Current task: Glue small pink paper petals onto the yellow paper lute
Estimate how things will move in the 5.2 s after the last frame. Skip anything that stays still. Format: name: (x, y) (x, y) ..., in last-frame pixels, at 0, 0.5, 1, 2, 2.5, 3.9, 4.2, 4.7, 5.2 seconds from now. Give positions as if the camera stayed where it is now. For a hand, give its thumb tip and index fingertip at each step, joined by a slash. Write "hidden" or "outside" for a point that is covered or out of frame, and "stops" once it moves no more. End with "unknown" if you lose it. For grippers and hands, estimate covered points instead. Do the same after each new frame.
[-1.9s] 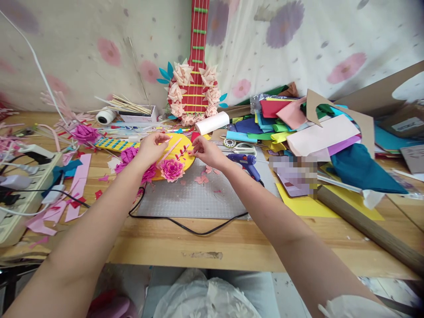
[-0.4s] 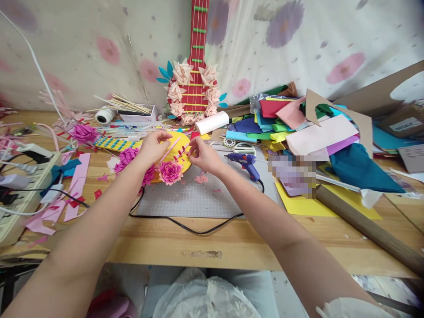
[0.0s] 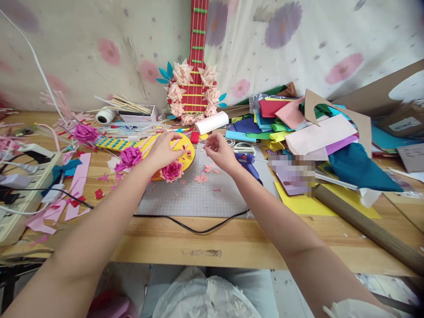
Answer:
left hand: (184, 150)/(182, 139) (188, 154)/(195, 140) (219, 173)/(221, 175) (214, 173)/(214, 166) (211, 169)/(210, 167) (212, 170)/(208, 168) (211, 170)/(205, 167) stops
right hand: (206, 149)/(208, 142) (224, 172)/(221, 170) (221, 170)/(220, 173) (215, 171)/(221, 165) (214, 169)/(221, 161) (220, 168)/(221, 163) (220, 169)/(218, 168) (249, 179)/(254, 184) (238, 164)/(242, 167)

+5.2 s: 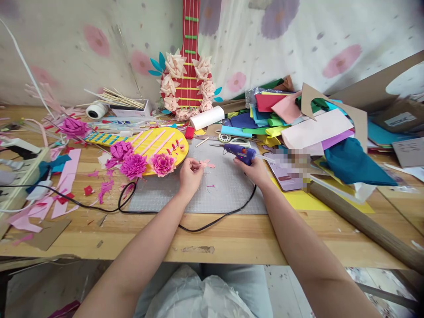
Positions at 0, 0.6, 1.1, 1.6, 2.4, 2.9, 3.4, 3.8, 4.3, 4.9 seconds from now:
blue hot glue gun: (243, 154) (234, 165) (233, 165) (234, 164) (235, 164) (242, 153) stops
small pink paper petal: (203, 164) (203, 164) (203, 164) (204, 164) (204, 165) (208, 165) (168, 133) (172, 142) (178, 146) (179, 147)
left hand: (205, 165)/(198, 165) (204, 164)/(198, 164) (205, 164)/(198, 164) (205, 164)/(198, 165) (205, 165)/(198, 165) (209, 166)/(204, 164) (174, 138)/(168, 131) (172, 150)/(170, 142) (179, 149)/(174, 145) (179, 148)/(174, 147)
right hand: (233, 160)/(237, 163) (227, 171)/(227, 172) (225, 172)/(227, 172) (226, 170)/(227, 170) (228, 171)/(229, 172) (234, 157)/(240, 160) (236, 175)/(247, 176) (200, 158)/(204, 157) (198, 152)/(198, 150) (199, 152)/(199, 151)

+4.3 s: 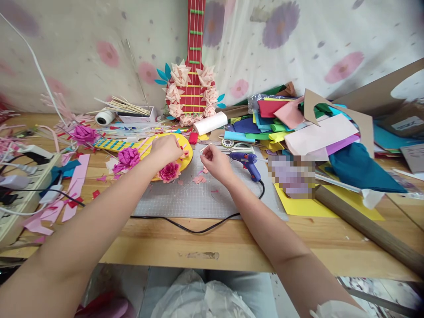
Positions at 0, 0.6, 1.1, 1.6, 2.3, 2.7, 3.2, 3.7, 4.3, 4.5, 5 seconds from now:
right hand: (202, 157)/(202, 155) (203, 157)/(203, 156) (197, 159)/(199, 154) (186, 159)/(190, 144) (188, 158)/(190, 148) (189, 157)/(191, 148) (189, 155)/(193, 148) (193, 157)/(195, 147) (226, 167)/(223, 169) (222, 169)/(222, 172) (218, 171)/(214, 166)

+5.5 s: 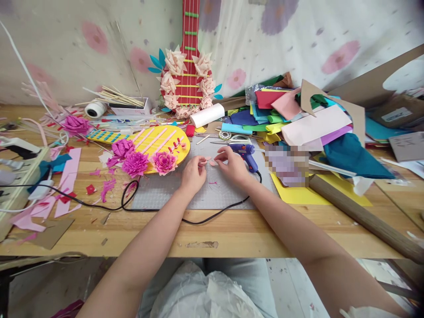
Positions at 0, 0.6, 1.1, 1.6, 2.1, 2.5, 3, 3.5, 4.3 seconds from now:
blue hot glue gun: (244, 152) (244, 152) (244, 151) (234, 160) (232, 161) (232, 161) (232, 162) (232, 161) (245, 151)
left hand: (202, 169)/(206, 161) (208, 167)/(212, 166) (206, 160)/(205, 163) (203, 159)/(204, 163) (204, 159)/(204, 163) (204, 159)/(205, 163) (205, 159)/(204, 163) (205, 158)/(205, 164) (208, 162)/(206, 165)
right hand: (217, 161)/(217, 154) (219, 168)/(222, 165) (237, 159)/(243, 159) (225, 166)/(228, 169) (223, 169)/(225, 169) (223, 169)/(224, 169) (223, 169)/(224, 170) (224, 169)/(226, 171) (236, 155)/(239, 158)

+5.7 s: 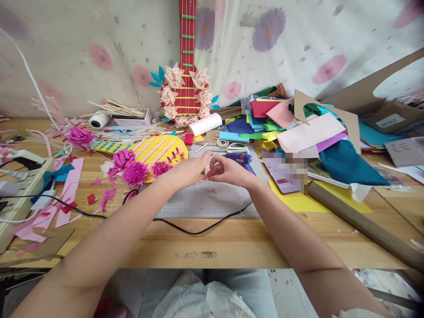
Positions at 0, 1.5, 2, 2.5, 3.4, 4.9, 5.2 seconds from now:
yellow paper lute with flowers: (144, 154) hidden (153, 149) (156, 151) stops
small pink paper petal: (205, 175) (200, 160) (197, 163) (196, 166) (195, 166) (191, 167) (190, 166)
right hand: (209, 180)/(212, 171) (197, 158)/(208, 154) (198, 161)/(207, 157) (197, 165)/(204, 161) (197, 166)/(203, 163) (189, 167)/(196, 163) (194, 170)/(194, 164)

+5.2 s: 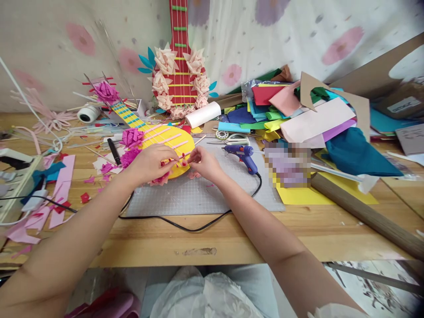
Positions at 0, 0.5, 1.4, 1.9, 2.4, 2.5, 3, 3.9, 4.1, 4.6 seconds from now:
left hand: (175, 161)/(179, 165) (180, 157)/(182, 159) (179, 163)/(185, 158) (175, 151)/(180, 144) (180, 153)/(192, 144) (181, 153)/(192, 144) (181, 156)/(193, 149) (182, 157)/(193, 153) stops

